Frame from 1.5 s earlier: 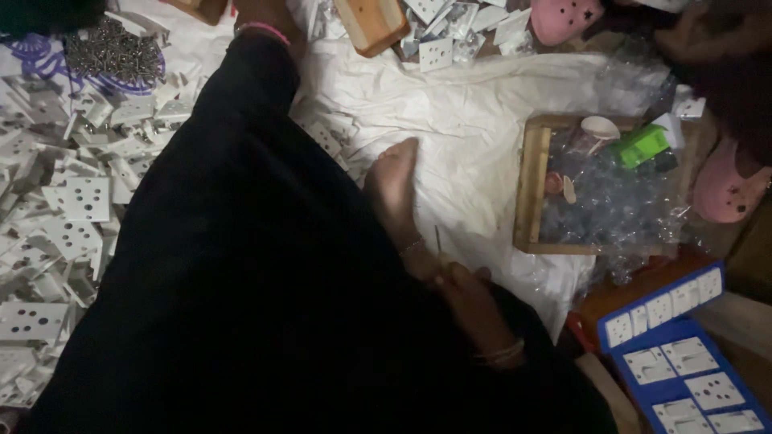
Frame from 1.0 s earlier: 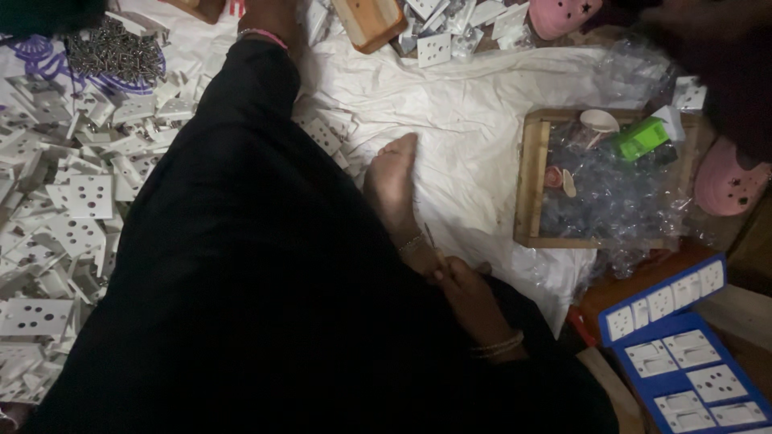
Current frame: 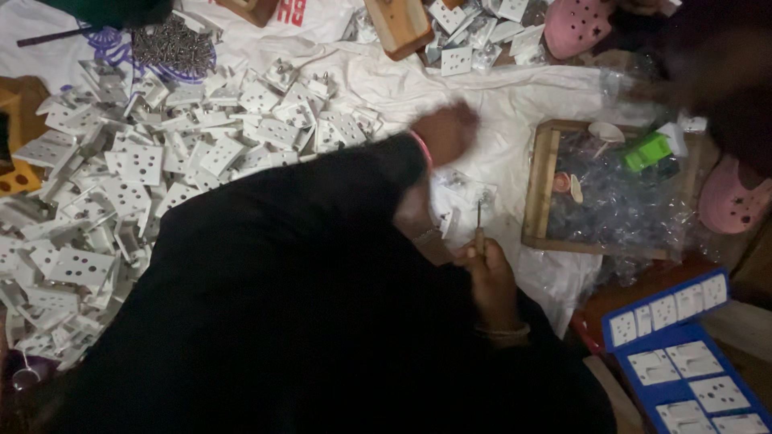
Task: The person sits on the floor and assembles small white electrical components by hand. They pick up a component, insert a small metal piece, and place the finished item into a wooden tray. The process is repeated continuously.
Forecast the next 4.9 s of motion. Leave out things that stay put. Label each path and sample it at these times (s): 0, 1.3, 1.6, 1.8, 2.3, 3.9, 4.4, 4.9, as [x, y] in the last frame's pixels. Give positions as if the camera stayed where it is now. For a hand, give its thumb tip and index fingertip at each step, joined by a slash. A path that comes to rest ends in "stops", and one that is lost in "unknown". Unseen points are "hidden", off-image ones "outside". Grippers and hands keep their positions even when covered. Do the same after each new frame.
small screwdriver: [479, 231] [464, 235] [458, 232] [457, 231] [446, 232] [477, 223] [466, 231] [470, 221]
wooden switch box with orange edges: [401, 24] [401, 24] [390, 2] hidden hidden hidden hidden hidden
left hand: [462, 141]/[467, 125] [436, 66]/[455, 44] [414, 32]/[432, 15] [427, 48]/[437, 22] [460, 52]/[461, 29] [465, 129]/[465, 96] unknown
right hand: [471, 248]/[464, 250] [460, 251]/[457, 251] [457, 249]/[457, 247] [456, 248]/[458, 244] [447, 253]/[448, 237] [471, 240]/[465, 238] [462, 246]/[465, 237] [467, 238]/[465, 234]

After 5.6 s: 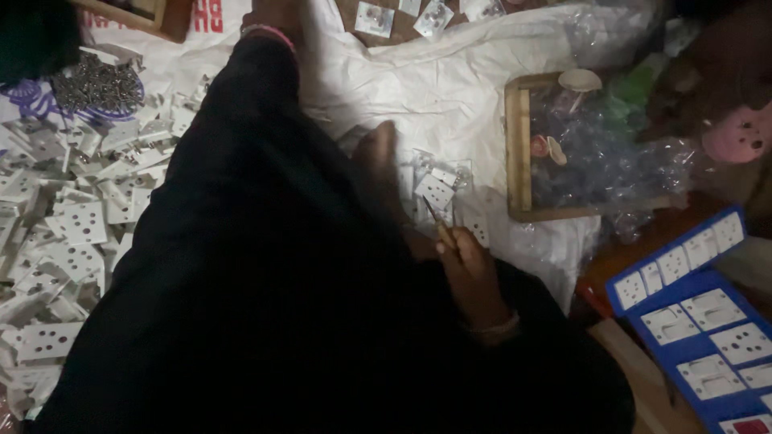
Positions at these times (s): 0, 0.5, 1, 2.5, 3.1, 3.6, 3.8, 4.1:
small screwdriver: [440, 227] [439, 227] [433, 223] [393, 308] [376, 289] [362, 274] [356, 283] [354, 287]
white electrical socket module: hidden hidden hidden hidden hidden hidden [403, 230] [416, 249]
left hand: [298, 18]/[291, 10] [381, 38]/[380, 22] [399, 31]/[409, 13] [392, 319]/[397, 302] [355, 270]/[362, 249] [357, 287]/[361, 269] [353, 292]/[360, 275] [349, 301]/[358, 288]
right hand: [441, 244]/[441, 239] [438, 244]/[438, 237] [433, 243]/[437, 228] [388, 319]/[391, 312] [408, 265]/[416, 248] [400, 245]/[412, 226] [403, 240]/[418, 226] [426, 251]/[436, 235]

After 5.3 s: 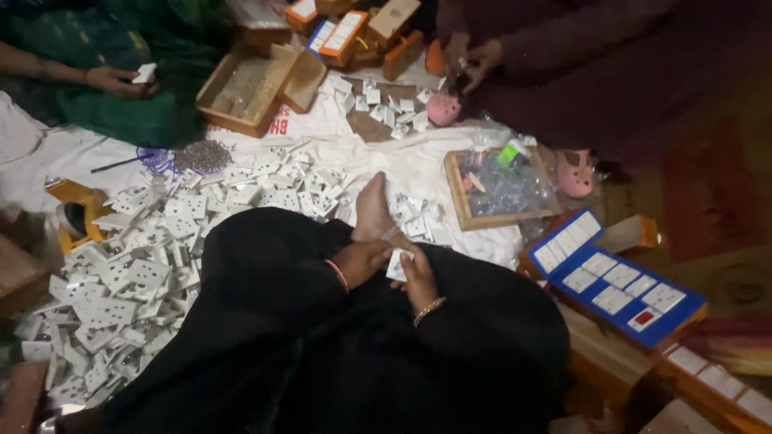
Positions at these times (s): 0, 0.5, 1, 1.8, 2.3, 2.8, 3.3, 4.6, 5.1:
white electrical socket module: [399, 264] [408, 270] [406, 276] [409, 275] [409, 274] [414, 274] [412, 276] [382, 269] [402, 271]
left hand: [385, 257]/[388, 252] [398, 279]/[384, 255] [407, 296]/[390, 274] [409, 290]/[398, 284] [410, 283]/[396, 294] [420, 293]/[403, 271] [417, 296]/[397, 284] [396, 278]/[389, 275] [401, 297]/[391, 291]
right hand: [405, 257]/[402, 248] [420, 253]/[407, 255] [414, 258]/[405, 263] [423, 250]/[407, 257] [424, 257]/[413, 258] [426, 258]/[412, 265] [422, 257]/[409, 268] [410, 258]/[394, 271] [412, 249]/[395, 266]

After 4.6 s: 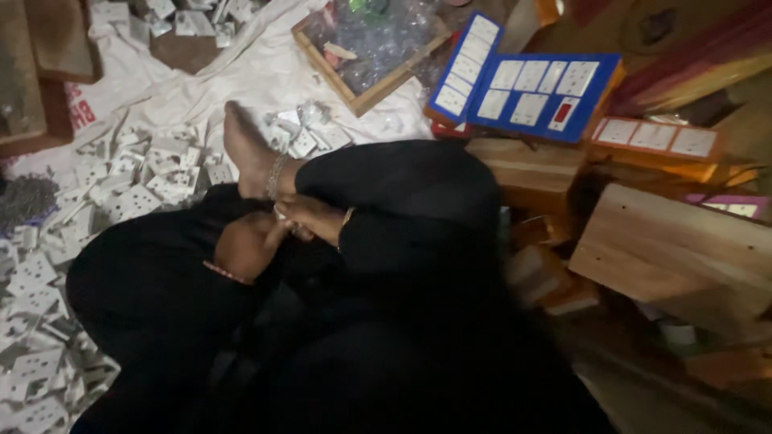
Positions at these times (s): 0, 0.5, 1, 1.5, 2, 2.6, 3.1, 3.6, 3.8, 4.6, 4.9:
small screwdriver: hidden hidden [283, 226] hidden hidden hidden hidden hidden hidden [257, 205] [267, 206]
white electrical socket module: [283, 218] [301, 209] [316, 203] [314, 217] [312, 217] [299, 227] [299, 214] [304, 193] [303, 191] [298, 200] [295, 201]
left hand: [290, 226]/[286, 225] [306, 242]/[296, 240] [301, 234]/[288, 223] [295, 229]/[292, 202] [279, 206]/[277, 202] [274, 170]/[266, 167] [162, 153]/[156, 162] [209, 170]/[204, 157] [280, 205]/[279, 175] [268, 209]/[268, 193] [269, 212]/[273, 202]
right hand: [303, 191]/[298, 212] [297, 183]/[292, 208] [320, 172]/[309, 194] [313, 183]/[295, 206] [304, 193]/[300, 207] [289, 242]/[288, 223] [290, 226]/[288, 211] [293, 204]/[297, 186] [293, 195]/[299, 179] [302, 188]/[295, 180] [291, 200]/[287, 190]

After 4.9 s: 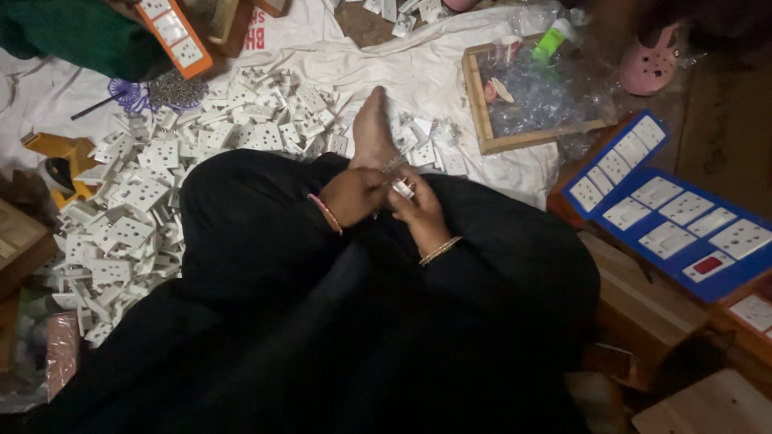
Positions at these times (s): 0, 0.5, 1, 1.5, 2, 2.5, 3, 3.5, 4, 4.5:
white electrical socket module: [404, 188] [403, 195] [424, 187] [373, 163] hidden hidden hidden hidden hidden hidden
white electrical socket module: hidden hidden hidden hidden hidden hidden [396, 158] [410, 198] [414, 216] [411, 213]
left hand: [384, 191]/[390, 182] [386, 190]/[385, 192] [403, 217]/[397, 211] [363, 157]/[359, 147] [287, 132]/[280, 119] [403, 141]/[403, 127] [396, 169]/[385, 147] [395, 204]/[392, 207] [405, 246]/[391, 202] [406, 239]/[387, 227]
right hand: [402, 186]/[400, 173] [408, 185]/[398, 183] [431, 180]/[419, 181] [388, 214]/[390, 185] [391, 208]/[381, 205] [403, 192]/[398, 192] [421, 180]/[407, 172] [429, 187]/[419, 177] [426, 190]/[409, 192] [421, 190]/[409, 189]

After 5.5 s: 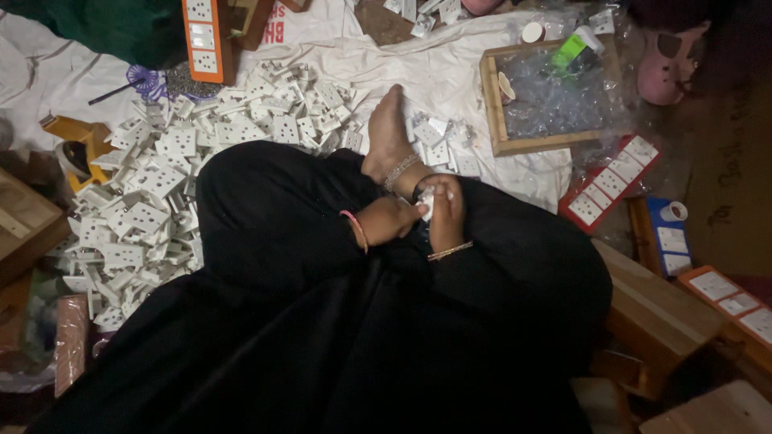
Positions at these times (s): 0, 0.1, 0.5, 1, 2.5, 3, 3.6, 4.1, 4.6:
white electrical socket module: [425, 205] [428, 196] [434, 199] [425, 205] [408, 196] [402, 206] [406, 196] [427, 188] [425, 195]
left hand: [427, 208]/[399, 233] [424, 199]/[401, 229] [423, 227]/[413, 191] [430, 228]/[408, 216] [411, 208]/[400, 195] [402, 202]/[393, 204] [410, 198]/[396, 203] [414, 230]/[404, 225] [407, 205]/[407, 185]
right hand: [444, 182]/[429, 182] [447, 182]/[428, 177] [453, 178]/[427, 186] [436, 180]/[420, 193] [417, 188]/[403, 197] [410, 189]/[399, 185] [419, 173]/[399, 189] [450, 167]/[419, 180] [444, 171]/[418, 185]

